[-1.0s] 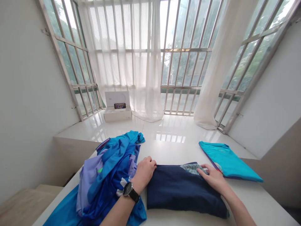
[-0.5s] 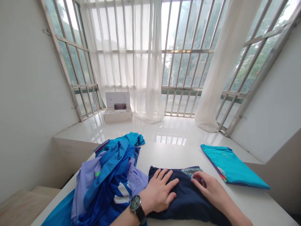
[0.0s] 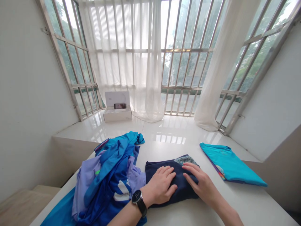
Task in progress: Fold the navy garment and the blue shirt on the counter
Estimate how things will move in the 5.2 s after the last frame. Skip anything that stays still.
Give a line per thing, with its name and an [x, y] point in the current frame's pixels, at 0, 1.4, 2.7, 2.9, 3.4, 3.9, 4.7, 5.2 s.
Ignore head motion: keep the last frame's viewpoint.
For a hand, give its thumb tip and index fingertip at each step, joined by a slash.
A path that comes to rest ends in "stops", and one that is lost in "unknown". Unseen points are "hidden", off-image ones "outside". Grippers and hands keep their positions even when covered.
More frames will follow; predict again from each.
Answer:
left hand: [178, 187]/[177, 174] [183, 193]/[178, 170] [183, 198]/[173, 168] unknown
right hand: [185, 173]/[181, 168] [177, 181]/[177, 165] [180, 179]/[179, 164] [181, 175]/[181, 163] [179, 177]/[181, 165] unknown

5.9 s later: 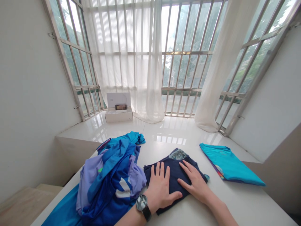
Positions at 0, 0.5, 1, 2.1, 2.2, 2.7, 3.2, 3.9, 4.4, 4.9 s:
navy garment: [174, 178] [173, 195] outside outside outside [181, 216] [178, 214] [178, 210] outside outside
left hand: [183, 193]/[169, 167] [179, 211]/[166, 184] outside [166, 212]/[160, 217] [167, 215]/[161, 216] [159, 192]/[159, 190] [164, 204]/[158, 187] [183, 216]/[180, 191] outside outside/[186, 207]
right hand: [179, 179]/[179, 164] [184, 210]/[178, 189] outside [197, 217]/[195, 217] [198, 223]/[194, 219] [193, 207]/[188, 205] [192, 208]/[194, 214] [192, 206]/[202, 214] unknown

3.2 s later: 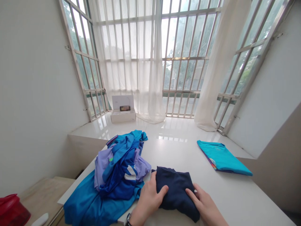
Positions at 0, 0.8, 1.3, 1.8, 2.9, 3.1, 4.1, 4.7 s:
navy garment: [175, 191] [175, 190] [192, 208] [202, 216] [225, 155] [224, 156] [220, 155] [224, 155]
left hand: [164, 184]/[159, 173] [179, 193]/[177, 176] outside/[191, 202] [182, 201]/[182, 187] [170, 179]/[171, 175] [171, 179]/[171, 175] [171, 179]/[170, 175] [142, 162]/[143, 153]
right hand: [186, 188]/[188, 194] [187, 188]/[195, 194] unknown

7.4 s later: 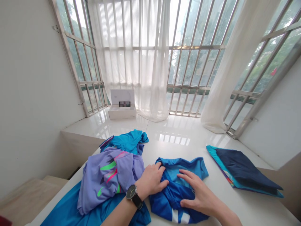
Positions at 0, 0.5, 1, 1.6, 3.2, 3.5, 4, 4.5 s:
blue marathon T-shirt: [179, 188] [177, 187] [178, 179] [176, 172] [180, 181] [179, 186] [177, 191] [183, 198]
left hand: [168, 182]/[166, 171] [158, 176]/[164, 169] [158, 182]/[166, 172] [155, 164]/[158, 164] [148, 147]/[147, 148] [164, 161]/[164, 161] [173, 179]/[177, 176] unknown
right hand: [182, 202]/[177, 176] [186, 200]/[178, 183] [188, 171]/[187, 175] [182, 179]/[185, 173] unknown

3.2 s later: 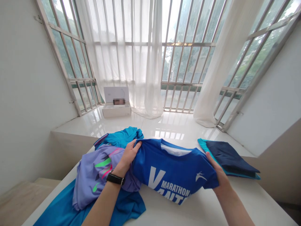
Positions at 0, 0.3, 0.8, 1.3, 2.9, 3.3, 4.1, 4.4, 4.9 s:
blue marathon T-shirt: [173, 172] [172, 176] [170, 180] [175, 186] [177, 185] [179, 190] [173, 182] [174, 179] [175, 175]
left hand: [142, 142]/[142, 143] [158, 154]/[158, 154] [166, 170]/[170, 167] unknown

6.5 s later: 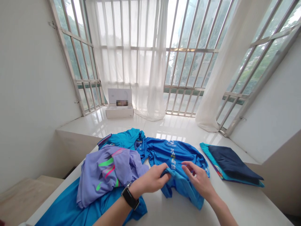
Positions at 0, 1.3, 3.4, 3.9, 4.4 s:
blue marathon T-shirt: [175, 166] [174, 164] [170, 196] [181, 210] [181, 210]
left hand: [169, 176]/[169, 179] [143, 142]/[145, 147] outside unknown
right hand: [184, 167]/[182, 166] [197, 164]/[201, 176] unknown

